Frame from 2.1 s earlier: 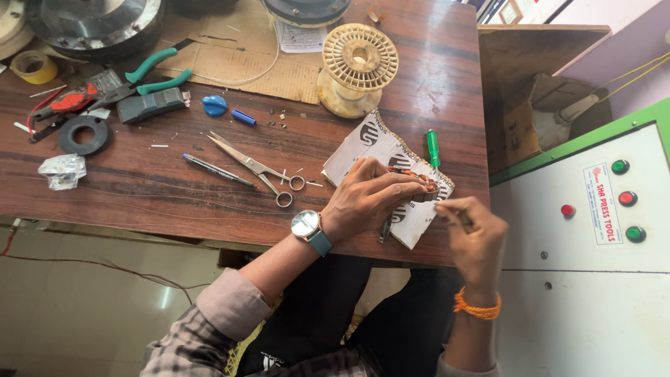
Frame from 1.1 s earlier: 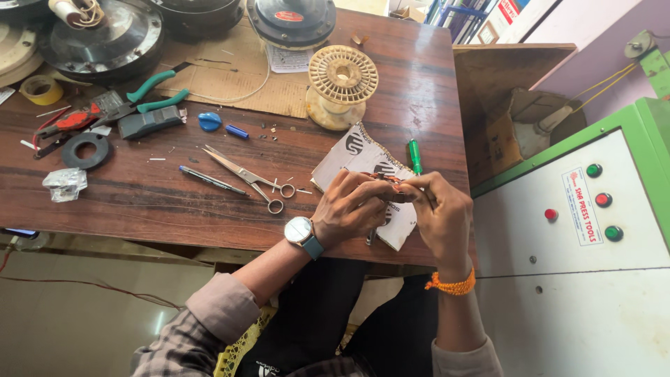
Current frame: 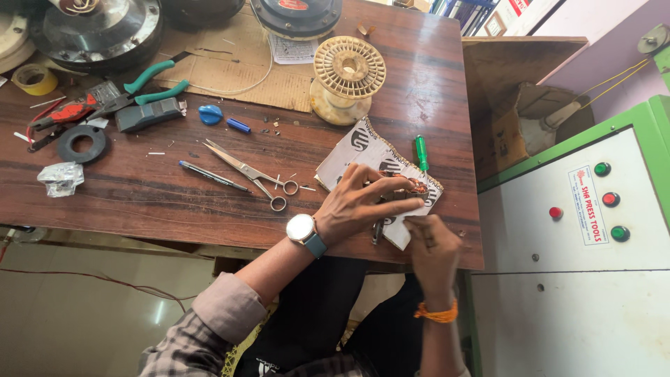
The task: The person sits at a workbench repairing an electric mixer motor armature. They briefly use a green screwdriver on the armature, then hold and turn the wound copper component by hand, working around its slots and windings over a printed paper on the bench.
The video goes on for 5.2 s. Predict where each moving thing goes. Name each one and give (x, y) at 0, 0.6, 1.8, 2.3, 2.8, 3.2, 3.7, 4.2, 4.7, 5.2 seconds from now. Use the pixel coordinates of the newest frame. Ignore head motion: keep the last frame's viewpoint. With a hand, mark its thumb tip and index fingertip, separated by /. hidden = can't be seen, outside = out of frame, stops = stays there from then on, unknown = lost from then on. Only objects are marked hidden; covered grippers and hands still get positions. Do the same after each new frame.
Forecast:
copper-wound motor armature: (398, 186) (394, 184) (389, 185) (375, 181) (375, 181) (380, 182) (384, 185) (389, 189) (385, 188) (377, 185)
left hand: (394, 211)/(420, 204) (389, 208)/(383, 204) (387, 210)/(411, 208) (377, 227)/(387, 205) (365, 220)/(383, 211) (379, 204)/(369, 205) (391, 207)/(384, 210) (399, 204)/(411, 185) (376, 201)/(402, 189) (381, 213)/(372, 208)
right hand: (407, 220)/(409, 219) (418, 198)/(424, 197) (386, 222)/(385, 219) (381, 221)/(378, 215) (375, 228)/(375, 222) (398, 216)/(399, 210) (404, 174)/(406, 168) (430, 179)/(432, 176) (378, 234)/(378, 228) (406, 218)/(411, 215)

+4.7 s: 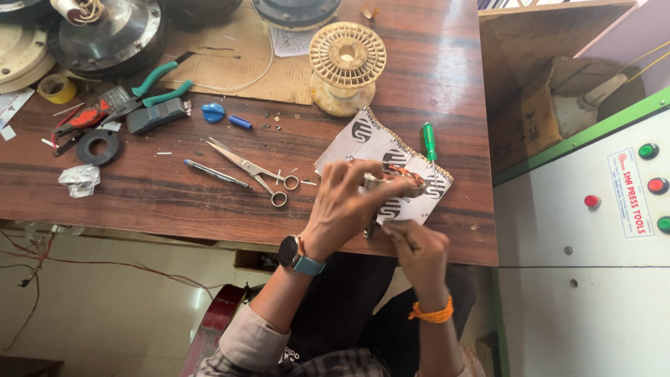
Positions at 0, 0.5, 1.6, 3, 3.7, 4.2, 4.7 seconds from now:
copper-wound motor armature: (392, 180) (383, 178) (382, 179) (375, 176) (381, 178) stops
left hand: (384, 194)/(409, 181) (387, 206)/(378, 201) (398, 206)/(399, 177) (377, 200)/(363, 203) (380, 193)/(360, 191) (393, 200)/(382, 172) (402, 210)/(393, 178)
right hand: (389, 227)/(389, 221) (415, 211)/(421, 208) (417, 165)/(421, 165) (399, 232)/(403, 228) (405, 172)/(414, 167) (409, 149)/(411, 147) (411, 224)/(408, 216)

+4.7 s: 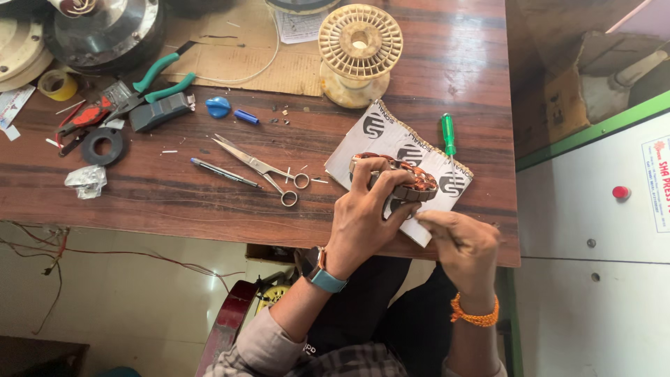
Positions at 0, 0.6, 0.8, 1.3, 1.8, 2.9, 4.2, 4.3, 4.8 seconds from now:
left hand: (417, 207)/(408, 174) (402, 219)/(407, 209) (396, 202)/(380, 201) (399, 191)/(383, 196) (395, 192)/(393, 179) (406, 206)/(394, 202) (425, 203)/(421, 175) (421, 202)/(420, 175) (406, 212)/(399, 201)
right hand: (425, 220)/(423, 212) (411, 234)/(412, 226) (417, 226)/(422, 219) (413, 166)/(419, 160) (436, 157)/(440, 149) (422, 223)/(428, 220) (433, 210)/(437, 204) (426, 209)/(431, 205) (412, 228)/(415, 224)

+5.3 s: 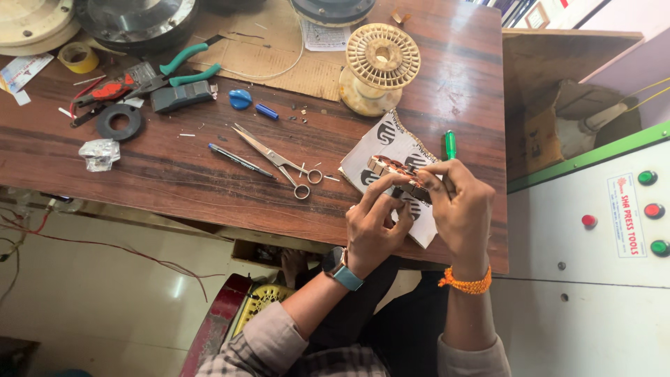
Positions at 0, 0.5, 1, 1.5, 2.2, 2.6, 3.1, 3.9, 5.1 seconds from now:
left hand: (406, 205)/(398, 207) (423, 208)/(439, 188) (415, 206)/(421, 179) (400, 219)/(412, 214) (410, 214)/(407, 206) (407, 207)/(394, 207) (411, 206)/(406, 202) (407, 207)/(417, 178) (407, 201)/(397, 201)
right hand: (421, 172)/(428, 171) (443, 175)/(447, 176) (430, 215)/(432, 212) (407, 233)/(410, 227) (413, 215)/(419, 213) (420, 192)/(427, 190) (430, 164)/(434, 168) (407, 217)/(410, 213) (418, 173)/(419, 169)

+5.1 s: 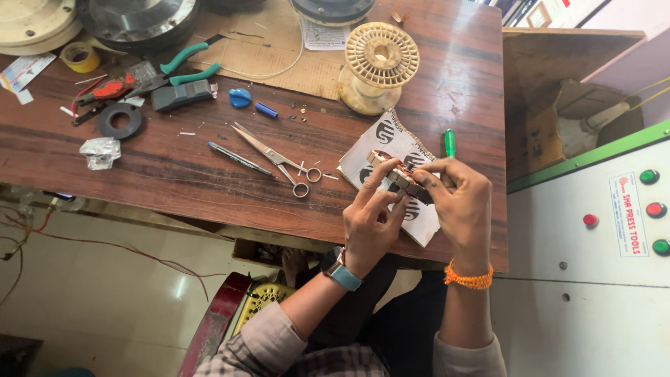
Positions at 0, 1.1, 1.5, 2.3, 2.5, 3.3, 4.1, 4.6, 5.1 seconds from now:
copper-wound motor armature: (402, 177) (401, 180) (399, 179) (401, 178) (403, 179) (394, 182) (386, 183) (381, 180) (374, 180)
left hand: (406, 200)/(396, 200) (408, 205)/(414, 180) (403, 215)/(396, 206) (405, 211)/(398, 205) (402, 208)/(386, 212) (393, 204)/(388, 204) (397, 212)/(394, 185) (390, 210)/(387, 182) (385, 209)/(380, 179)
right hand: (418, 172)/(418, 168) (406, 217)/(410, 212) (408, 227)/(410, 221) (410, 220)/(414, 212) (413, 209)/(419, 205) (413, 176)/(415, 173) (409, 179)/(410, 183) stops

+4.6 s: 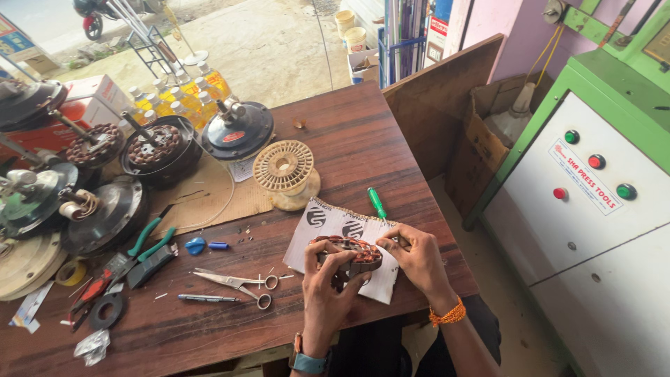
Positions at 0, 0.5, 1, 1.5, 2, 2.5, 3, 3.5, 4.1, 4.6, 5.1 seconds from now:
copper-wound motor armature: (347, 253) (343, 256) (353, 253) (356, 251) (356, 251) (353, 251) (352, 250) (349, 250) (346, 250) (349, 249) (360, 250)
left hand: (369, 276)/(352, 253) (366, 277)/(346, 253) (372, 270)/(351, 248) (379, 268)/(355, 246) (378, 267)/(354, 245) (371, 267)/(349, 246) (372, 265)/(348, 245) (361, 282)/(373, 263) (359, 272)/(348, 268) (362, 262)/(355, 265) (380, 270)/(367, 241)
right hand: (379, 239)/(383, 241) (378, 241)/(383, 244) (391, 245)/(392, 244) (403, 281)/(400, 273) (407, 273)/(403, 265) (405, 261)/(404, 254) (381, 287)/(375, 279) (372, 284)/(369, 277) (370, 293)/(370, 283) (362, 239)/(363, 231) (385, 232)/(389, 227)

